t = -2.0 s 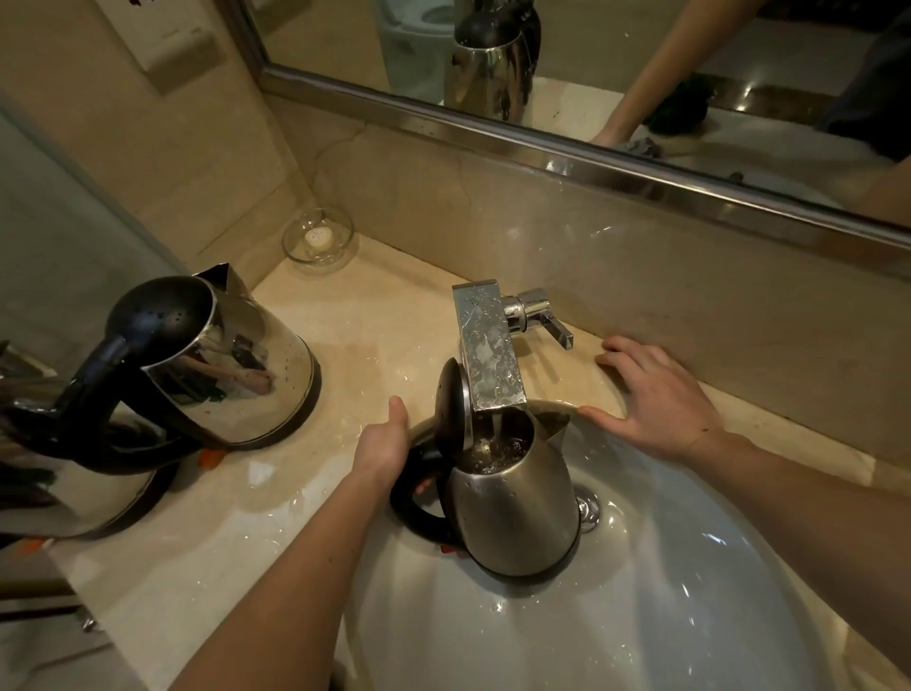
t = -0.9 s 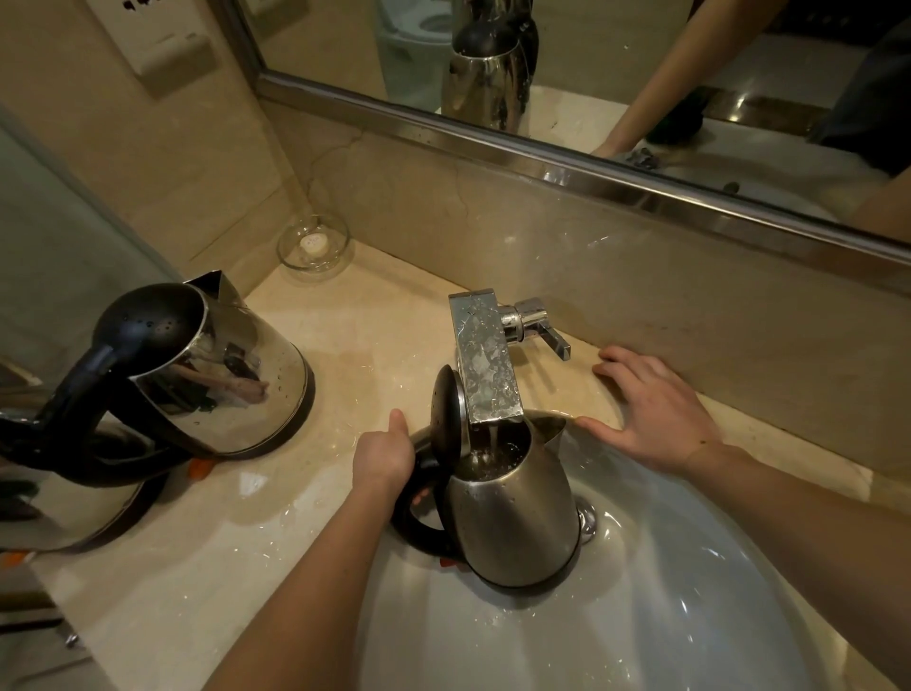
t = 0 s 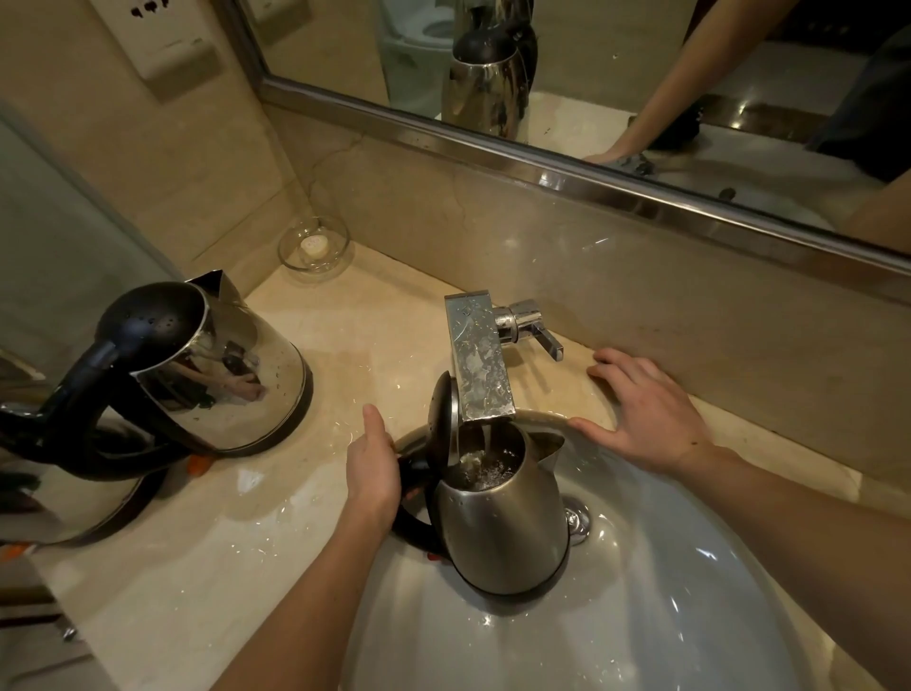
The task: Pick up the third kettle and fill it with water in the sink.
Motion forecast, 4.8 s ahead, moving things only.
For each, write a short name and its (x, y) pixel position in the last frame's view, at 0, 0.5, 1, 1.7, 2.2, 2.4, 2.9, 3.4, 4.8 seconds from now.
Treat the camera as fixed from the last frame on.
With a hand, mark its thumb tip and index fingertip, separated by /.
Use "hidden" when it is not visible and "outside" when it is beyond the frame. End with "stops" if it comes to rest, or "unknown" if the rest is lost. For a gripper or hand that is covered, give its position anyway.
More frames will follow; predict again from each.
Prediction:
left hand: (368, 402)/(395, 450) (365, 396)/(395, 447) (369, 400)/(396, 447) (374, 403)/(401, 448) (372, 398)/(401, 451) (388, 398)/(408, 448) (379, 399)/(397, 430) (383, 398)/(390, 428) (387, 400)/(395, 431)

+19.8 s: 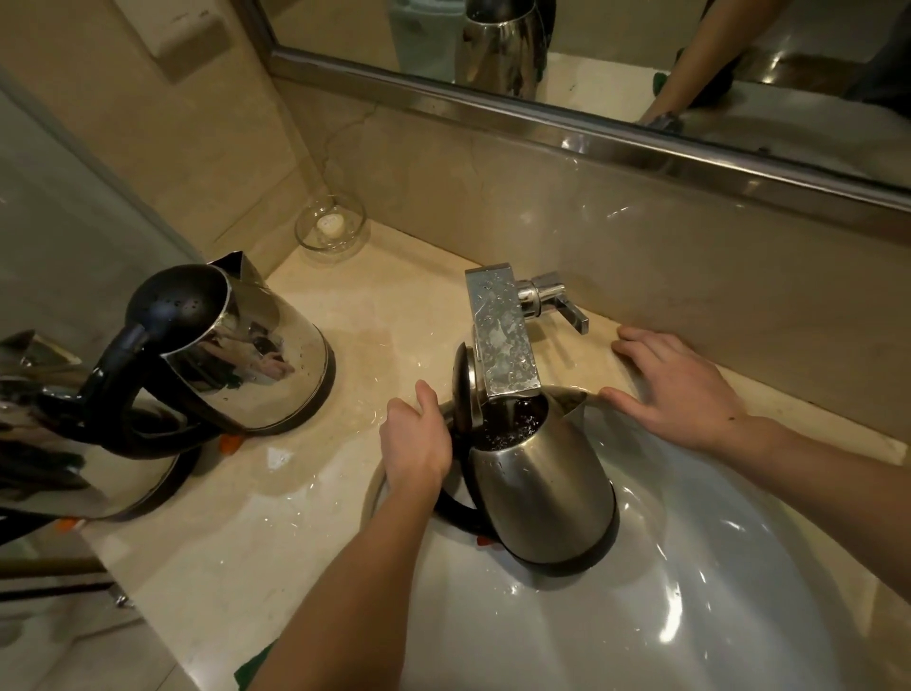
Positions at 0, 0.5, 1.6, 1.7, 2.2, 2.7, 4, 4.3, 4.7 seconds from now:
brushed steel electric kettle: (537, 480) (539, 478) (538, 478) (538, 478) (538, 479) (538, 492) (177, 618) (144, 581) (59, 604)
left hand: (415, 382)/(424, 410) (415, 383)/(422, 411) (415, 383)/(422, 408) (416, 382)/(422, 407) (414, 385)/(421, 408) (429, 406)/(459, 446) (51, 428)/(135, 488) outside/(16, 522) outside
right hand: (602, 386)/(614, 347) (604, 364)/(602, 341) (564, 352)/(565, 314) (570, 344)/(564, 315) (586, 375)/(570, 385) (590, 395)/(571, 401) (51, 324)/(279, 283) (207, 358)/(289, 385) (147, 420)/(195, 430)

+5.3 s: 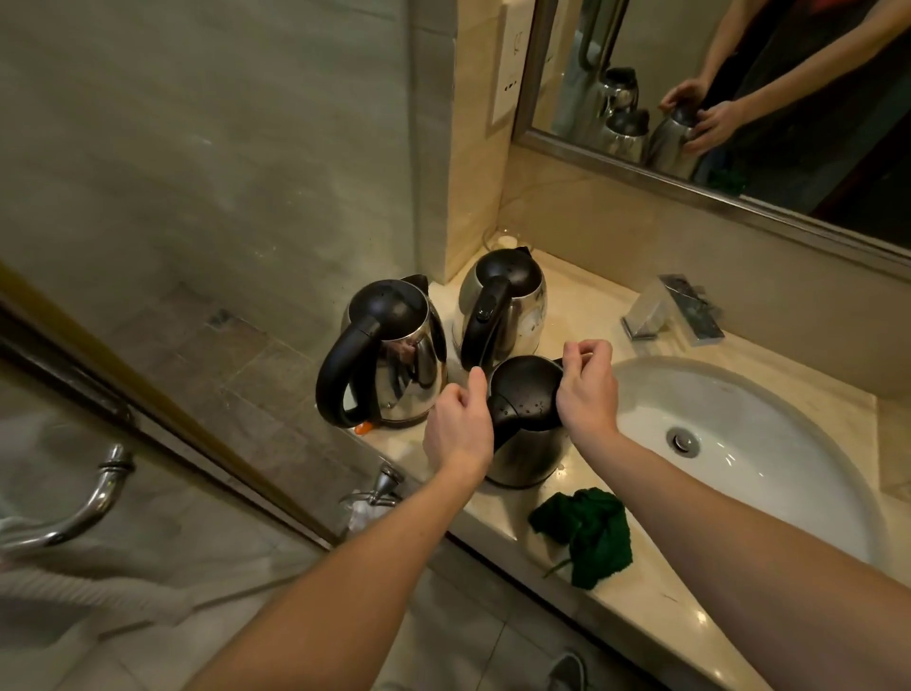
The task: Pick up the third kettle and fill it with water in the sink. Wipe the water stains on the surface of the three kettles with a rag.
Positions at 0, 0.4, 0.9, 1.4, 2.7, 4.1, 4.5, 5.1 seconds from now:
dark green rag: (585, 531) (585, 531) (585, 531) (561, 533) (531, 477) (537, 475) (541, 482) (560, 463)
right hand: (571, 341)/(572, 349) (585, 351)/(590, 359) (617, 458)/(606, 478) (594, 463)/(571, 506) (597, 426)/(561, 444) (602, 406)/(584, 424) (611, 415)/(583, 441) (595, 378)/(581, 399)

